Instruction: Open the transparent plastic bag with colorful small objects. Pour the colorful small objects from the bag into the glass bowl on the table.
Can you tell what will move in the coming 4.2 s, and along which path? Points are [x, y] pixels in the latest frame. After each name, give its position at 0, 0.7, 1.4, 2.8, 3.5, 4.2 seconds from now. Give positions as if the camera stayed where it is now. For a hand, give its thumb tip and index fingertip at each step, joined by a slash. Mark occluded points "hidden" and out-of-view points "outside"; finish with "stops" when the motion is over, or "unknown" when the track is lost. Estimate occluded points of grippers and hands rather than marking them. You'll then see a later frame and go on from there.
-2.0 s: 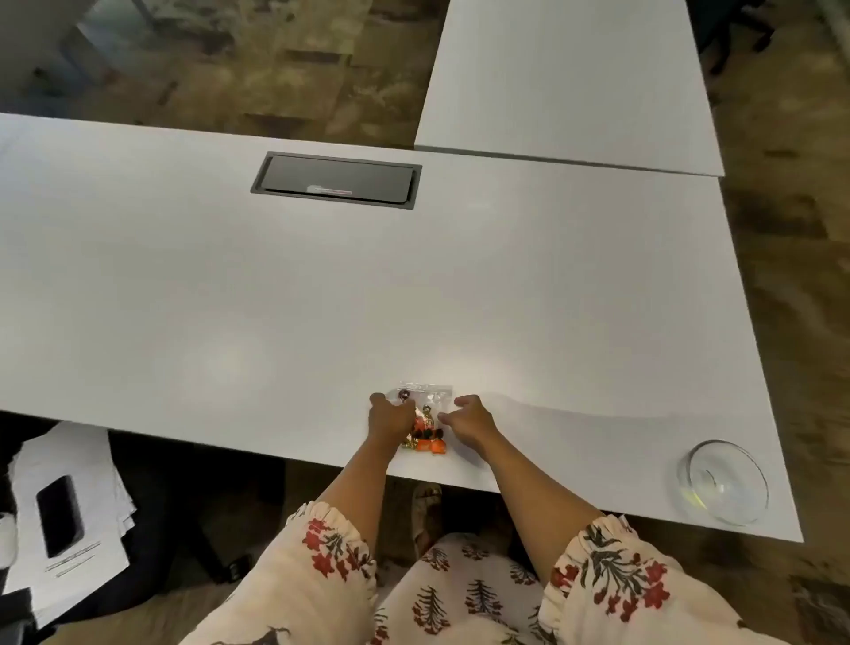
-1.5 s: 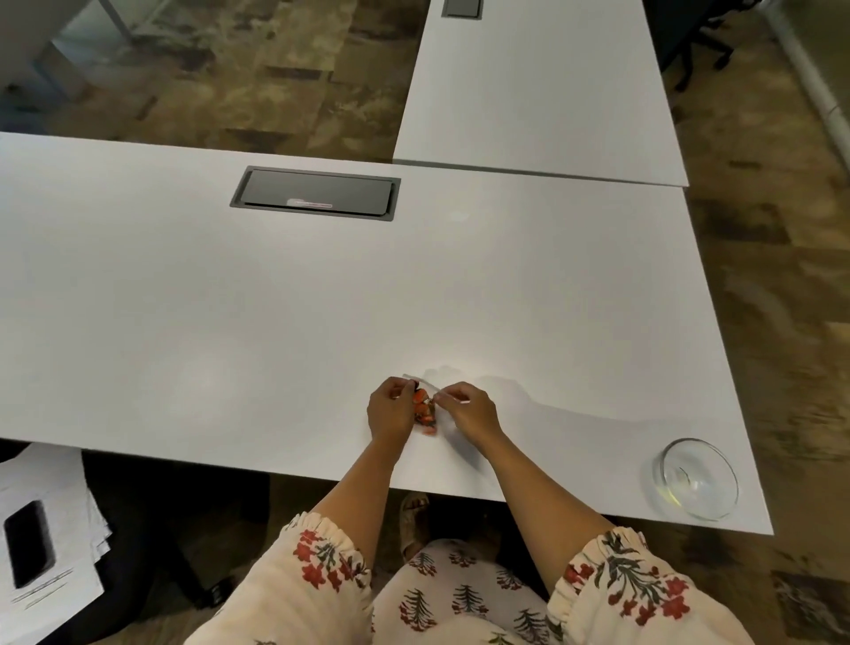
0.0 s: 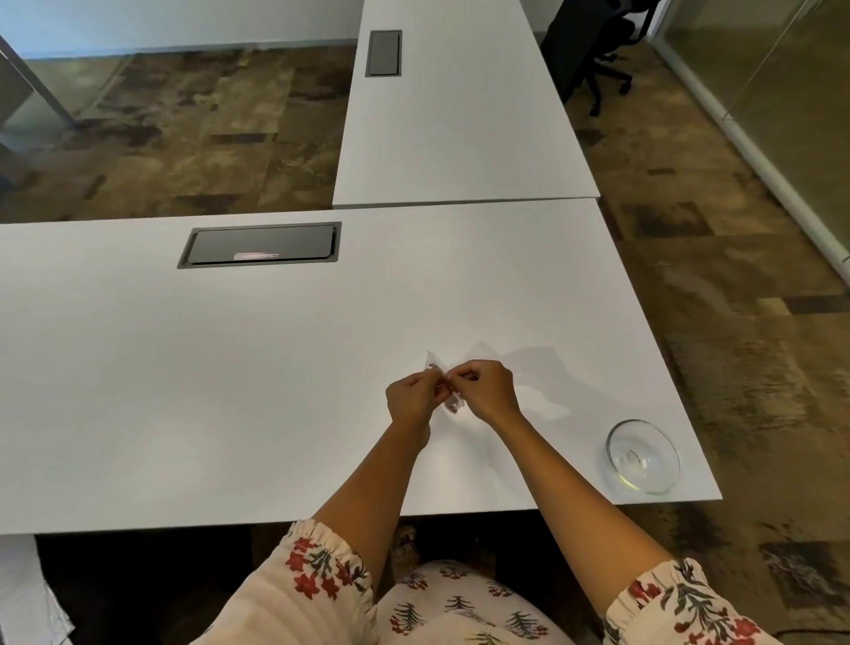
transparent plastic bag: [445, 382] [460, 374] [480, 389] [673, 476] [654, 460] [645, 425]
bunch of colorful small objects: [452, 402] [467, 394] [467, 411] [679, 479] [642, 460] [636, 461]
left hand: [439, 384]/[446, 383] [451, 377]/[460, 383] [473, 376]/[465, 386] [605, 405]/[600, 427] [633, 401]/[622, 431] [592, 387]/[585, 414]
right hand: [449, 375]/[447, 377] [475, 365]/[472, 368] [510, 363]/[512, 371] [708, 459]/[690, 465] [715, 451]/[699, 457] [703, 430]/[684, 421]

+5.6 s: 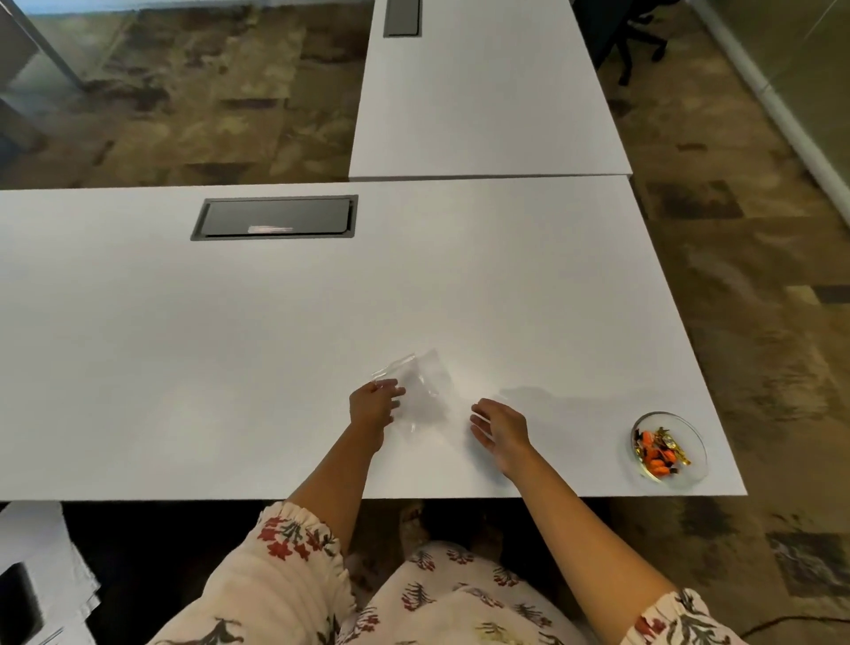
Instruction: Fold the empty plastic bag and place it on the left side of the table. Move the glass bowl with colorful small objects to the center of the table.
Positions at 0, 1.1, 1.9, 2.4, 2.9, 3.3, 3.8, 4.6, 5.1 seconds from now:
transparent plastic bag: [416, 390] [352, 413] [352, 413] [352, 413] [352, 413] [352, 413] [352, 413] hidden hidden
clear glass bowl: [668, 448] [668, 448] [668, 448] [672, 451] [646, 431] [583, 386] [501, 319] [467, 290] [465, 292]
bunch of colorful small objects: [659, 452] [659, 452] [659, 452] [664, 454] [642, 434] [579, 388] [499, 325] [466, 296] [464, 297]
left hand: [396, 390]/[399, 384] [408, 389]/[383, 377] [611, 390]/[594, 379] [645, 395]/[650, 415] [612, 375]/[631, 402] [540, 337]/[565, 360] [453, 283]/[486, 304] [424, 260]/[456, 279] [423, 265]/[455, 281]
right hand: [478, 407]/[477, 406] [532, 402]/[512, 405] [741, 454]/[711, 439] [718, 464]/[691, 447] [682, 435]/[656, 419] [610, 385]/[593, 371] [527, 312]/[512, 308] [492, 286]/[478, 283] [487, 283]/[477, 283]

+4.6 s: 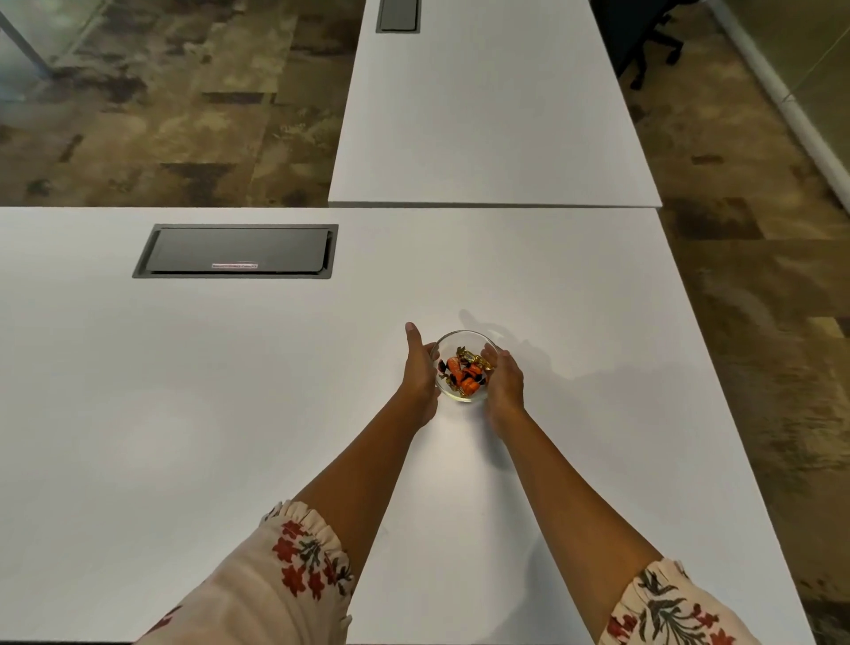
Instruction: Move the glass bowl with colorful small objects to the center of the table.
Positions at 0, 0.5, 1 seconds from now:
right hand: [497, 355]/[479, 348] [491, 351]/[478, 347] [506, 345]/[506, 336]

